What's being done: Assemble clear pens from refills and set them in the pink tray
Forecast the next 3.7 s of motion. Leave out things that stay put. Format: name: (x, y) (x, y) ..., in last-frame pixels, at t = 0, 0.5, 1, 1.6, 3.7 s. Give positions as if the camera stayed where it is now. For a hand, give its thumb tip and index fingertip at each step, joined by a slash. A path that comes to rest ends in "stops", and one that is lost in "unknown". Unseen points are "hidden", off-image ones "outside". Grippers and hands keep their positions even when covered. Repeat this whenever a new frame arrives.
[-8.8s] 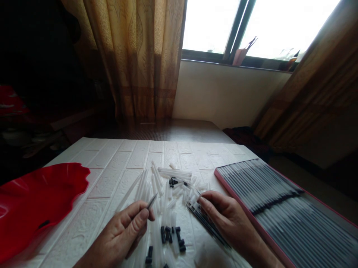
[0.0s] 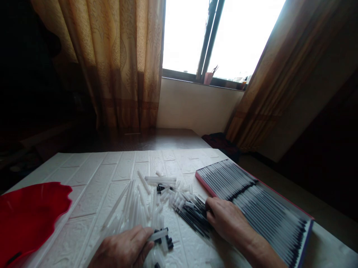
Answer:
clear pen barrel: hidden hidden hidden (136, 226) (164, 241)
black ink refill: (206, 209) (206, 226) (191, 209) (139, 219) hidden
right hand: (213, 211)/(207, 210) (193, 214)/(188, 212) (168, 219)/(159, 227) (134, 239)/(131, 214) (173, 232)/(175, 248)

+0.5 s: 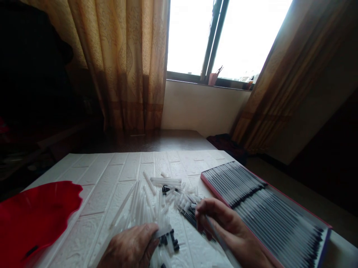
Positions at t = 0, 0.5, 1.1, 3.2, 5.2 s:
clear pen barrel: hidden hidden (143, 225) (171, 242) hidden
black ink refill: (213, 228) (197, 210) (146, 218) hidden hidden
right hand: (199, 215)/(194, 214) (175, 220)/(165, 227) (142, 237)/(139, 213) (180, 233)/(181, 249) unknown

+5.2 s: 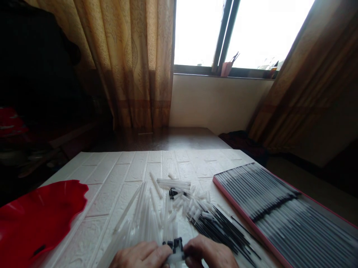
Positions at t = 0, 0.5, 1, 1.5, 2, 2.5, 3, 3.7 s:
clear pen barrel: hidden (177, 261) (178, 261) (175, 252) (182, 250) (149, 225) (168, 247) (171, 264)

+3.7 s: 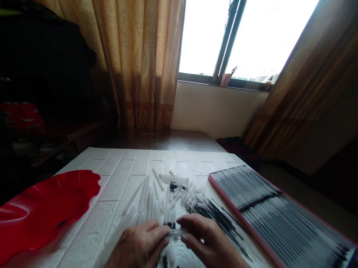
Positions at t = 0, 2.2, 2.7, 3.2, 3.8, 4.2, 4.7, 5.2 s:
clear pen barrel: (172, 234) (299, 196) hidden hidden hidden hidden hidden hidden
white brick-pattern mat: (169, 203) (169, 203) (169, 203) (171, 199) (170, 191) (169, 188) (172, 184) (170, 184)
pink tray of pens: (270, 208) (270, 208) (270, 208) (270, 208) (270, 208) (270, 208) (239, 174) (238, 174)
right hand: (180, 236)/(176, 232) (293, 193)/(287, 187) (266, 194)/(258, 187) (202, 206)/(198, 192) (195, 185)/(190, 177) (189, 180)/(185, 174) (238, 183)/(237, 188) (240, 201)/(240, 204)

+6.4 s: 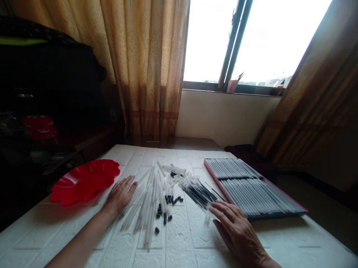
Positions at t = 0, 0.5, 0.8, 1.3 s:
right hand: (216, 219)/(208, 210) (195, 232)/(187, 223) (188, 224)/(180, 218) (165, 203)/(164, 186)

